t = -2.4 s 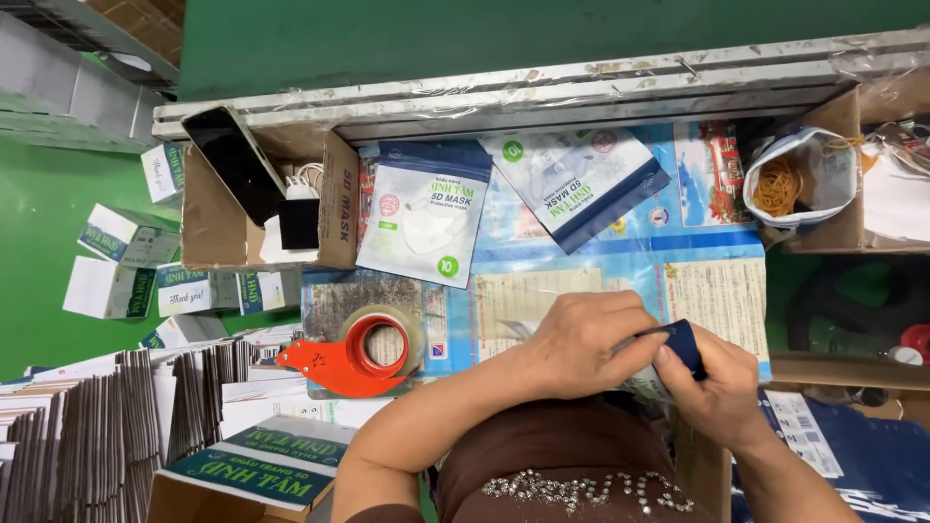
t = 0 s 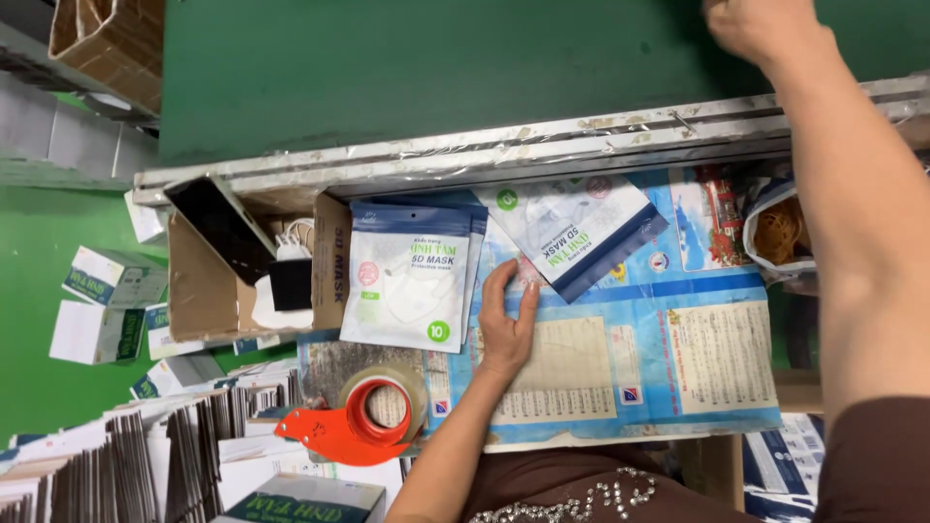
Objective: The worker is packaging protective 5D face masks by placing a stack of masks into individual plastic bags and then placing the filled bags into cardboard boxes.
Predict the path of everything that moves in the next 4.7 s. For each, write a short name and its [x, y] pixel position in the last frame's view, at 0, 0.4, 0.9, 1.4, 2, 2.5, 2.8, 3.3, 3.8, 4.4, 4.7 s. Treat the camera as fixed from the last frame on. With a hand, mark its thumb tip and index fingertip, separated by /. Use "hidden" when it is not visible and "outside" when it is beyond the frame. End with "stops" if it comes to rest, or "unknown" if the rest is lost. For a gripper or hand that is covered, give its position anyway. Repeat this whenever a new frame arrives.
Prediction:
white and blue 5D mask bag: [581, 232] [581, 232] [581, 232] [581, 232] [581, 232] [581, 232] [581, 232] [581, 232] [591, 209] [594, 222] [587, 229]
stack of white face masks: hidden [575, 302] [576, 339] [549, 329] [529, 328] [587, 382] [654, 400] [622, 414] [728, 283] [691, 272] [699, 312]
left hand: [533, 288]/[513, 265] [546, 344]/[533, 293] [539, 391]/[532, 362] [266, 365]/[208, 368] [531, 409]/[519, 383] [572, 411]/[547, 336] [578, 448]/[578, 364] [590, 398]/[607, 362] [600, 267]/[607, 246] [616, 282]/[617, 275] [628, 301]/[624, 297]

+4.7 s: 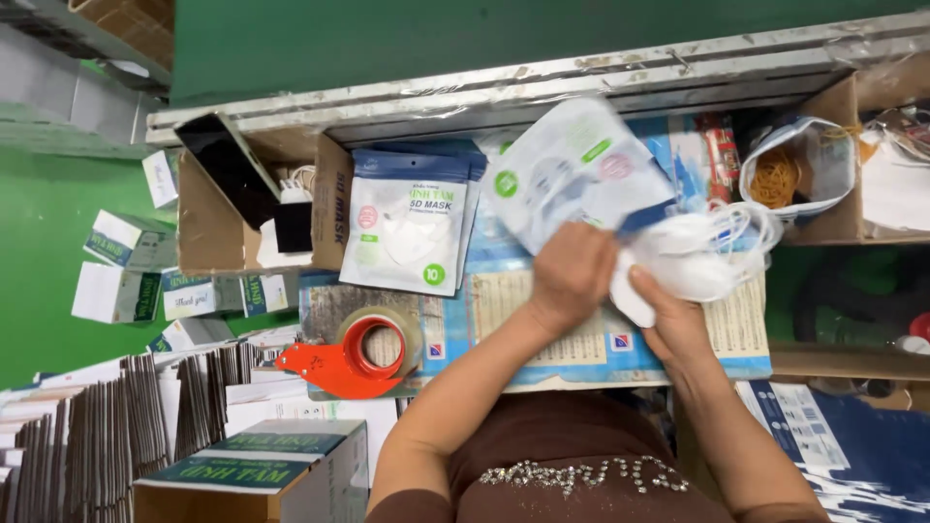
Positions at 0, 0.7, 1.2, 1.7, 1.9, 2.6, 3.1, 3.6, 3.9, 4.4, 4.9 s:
white and blue 5D mask bag: [578, 177] [626, 310] [600, 355] [602, 331] [585, 300] [400, 222] stops
stack of white face masks: hidden hidden hidden hidden hidden hidden [500, 82] [543, 292] [552, 330] [573, 353] [592, 280]
left hand: [611, 241]/[607, 236] [641, 364]/[650, 328] [602, 326]/[598, 315] [586, 281]/[576, 280] [552, 269]/[538, 237] [411, 204]/[382, 178] [470, 197]/[451, 162] [532, 318]/[539, 287] [551, 355]/[552, 313] [564, 347]/[573, 309] [574, 292]/[582, 296]
right hand: [633, 271]/[635, 244] [643, 336]/[640, 306] [637, 322]/[636, 294] [636, 341]/[643, 338] [648, 303]/[646, 306] unknown

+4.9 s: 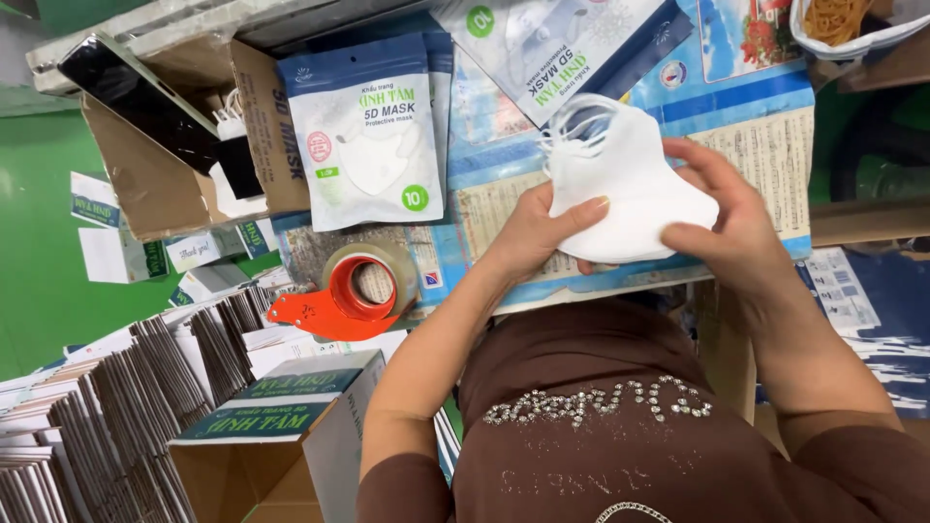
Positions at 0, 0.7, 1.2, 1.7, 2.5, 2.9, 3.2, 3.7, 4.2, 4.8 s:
stack of white face masks: [622, 189] [633, 194] [635, 194] [634, 194] [659, 210] [697, 174] [628, 183] [655, 216] [590, 204] [580, 190]
single white face mask: hidden hidden hidden hidden hidden hidden hidden [195, 237] [226, 194] [220, 186]
left hand: [600, 207]/[609, 207] [582, 198]/[636, 192] [585, 197]/[641, 199] [611, 214]/[628, 194] [621, 264]/[632, 223] [544, 217]/[613, 211] [600, 261]/[614, 222] [573, 254]/[606, 212] [182, 202]/[177, 191] [162, 198]/[176, 201]
right hand: [655, 239]/[667, 151] [640, 245]/[673, 153] [643, 233]/[671, 153] [671, 248]/[685, 168] [708, 250]/[705, 207] [723, 196]/[710, 128] [669, 215]/[659, 173] [618, 210]/[622, 158] [580, 226]/[578, 192] [571, 220]/[573, 199]

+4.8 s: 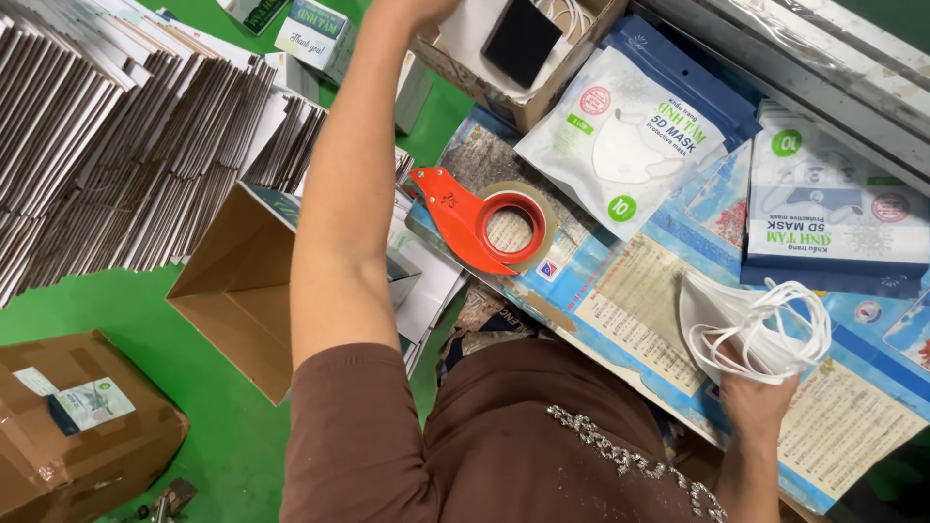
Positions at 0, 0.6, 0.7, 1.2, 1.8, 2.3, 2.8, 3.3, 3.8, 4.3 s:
white and blue 5D mask bag: [840, 206] [840, 206] [840, 206] [840, 206] [840, 206] [840, 206] [840, 206] [859, 247] [854, 261] [857, 253]
stack of white face masks: [748, 328] [751, 330] [746, 329] [782, 341] [871, 357] [832, 396] [767, 452] outside [925, 427] [906, 423]
single white face mask: [477, 36] [486, 42] [480, 51] [651, 2] hidden hidden hidden hidden hidden hidden
left hand: outside/[446, 11] [472, 37]/[460, 14] [475, 24]/[473, 4] outside [808, 258]/[837, 324] [754, 414]/[802, 349] [734, 434]/[769, 441] [847, 299]/[863, 297] [847, 309]/[852, 305] [851, 296]/[862, 291]
right hand: [717, 340]/[732, 328] [716, 338]/[732, 323] [714, 340]/[727, 330] [743, 353]/[792, 322] [812, 384]/[871, 345] [800, 401]/[844, 367] [749, 403]/[788, 358] [916, 372]/[907, 348] [875, 377]/[911, 369] [885, 403]/outside

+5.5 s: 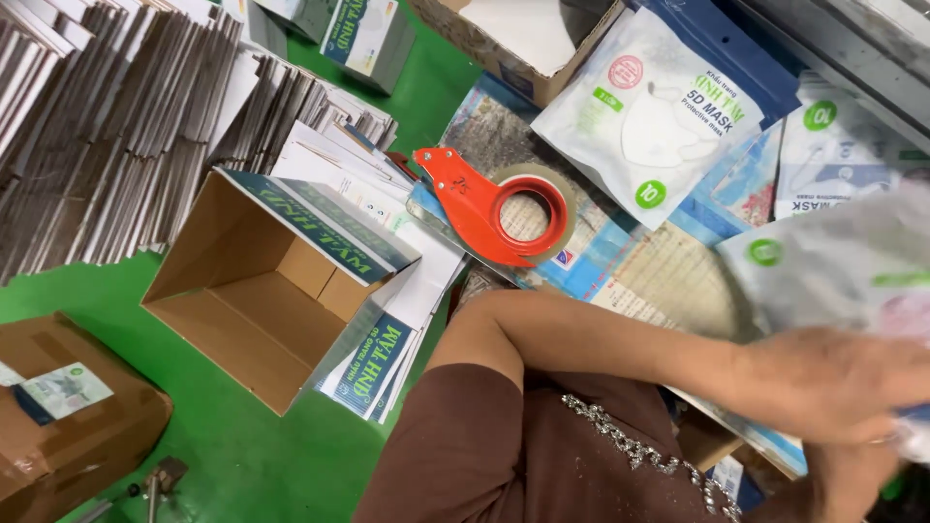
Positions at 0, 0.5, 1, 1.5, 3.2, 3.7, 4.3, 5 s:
white and blue 5D mask bag: [843, 276] [844, 441] [763, 395] [762, 370] [668, 69] [652, 67] stops
stack of white face masks: hidden hidden hidden hidden hidden outside outside [878, 353]
left hand: [892, 400]/[922, 378] [868, 413]/[902, 394] [839, 424]/[831, 397] [862, 413]/[854, 394] [816, 93]/[831, 46] outside [803, 270]/[835, 316] [876, 315]/[929, 295]
right hand: [913, 427]/[908, 402] [863, 431]/[889, 423] [823, 407]/[823, 400] [817, 393]/[822, 386] unknown

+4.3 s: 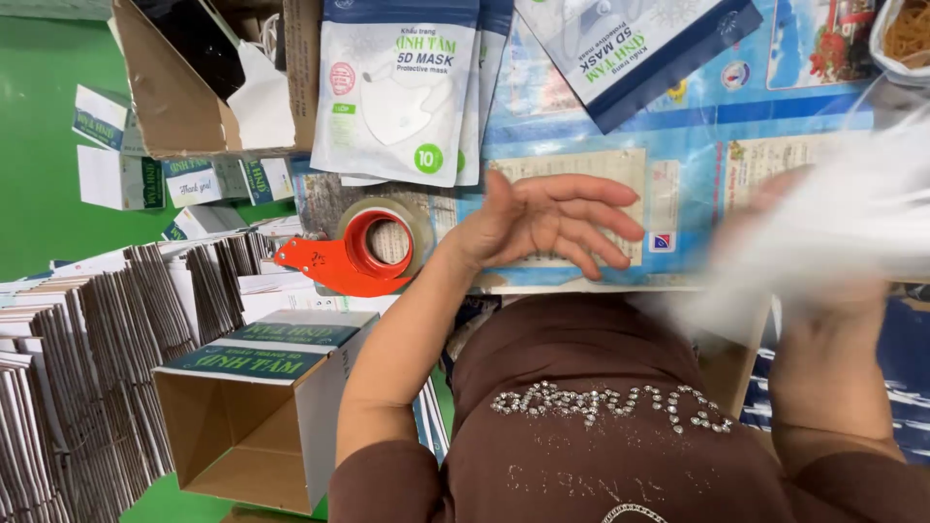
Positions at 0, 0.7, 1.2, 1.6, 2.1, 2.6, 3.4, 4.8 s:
white and blue 5D mask bag: [639, 44] [639, 44] outside [672, 2] [673, 36] [644, 85] [676, 277] [407, 56]
stack of filled mask bags: [414, 93] [414, 93] [414, 93] [414, 93] [414, 93] [414, 93] [414, 93] [403, 69]
stack of white face masks: [821, 225] [709, 181] [829, 63] [821, 91] [799, 124] [792, 151] hidden hidden
left hand: [533, 202]/[625, 194] [673, 157]/[690, 113] [668, 38]/[676, 23] [691, 67]/[703, 33] [684, 121]/[684, 113] [705, 165]/[694, 152] [711, 278]/[710, 222] [364, 41]/[313, 32]
right hand: [701, 253]/[711, 186] [699, 198]/[707, 122] [761, 80]/[799, 44] [735, 107]/[739, 76] [711, 146]/[731, 96] [714, 173]/[708, 150] [696, 274]/[691, 259] [442, 57]/[478, 15]

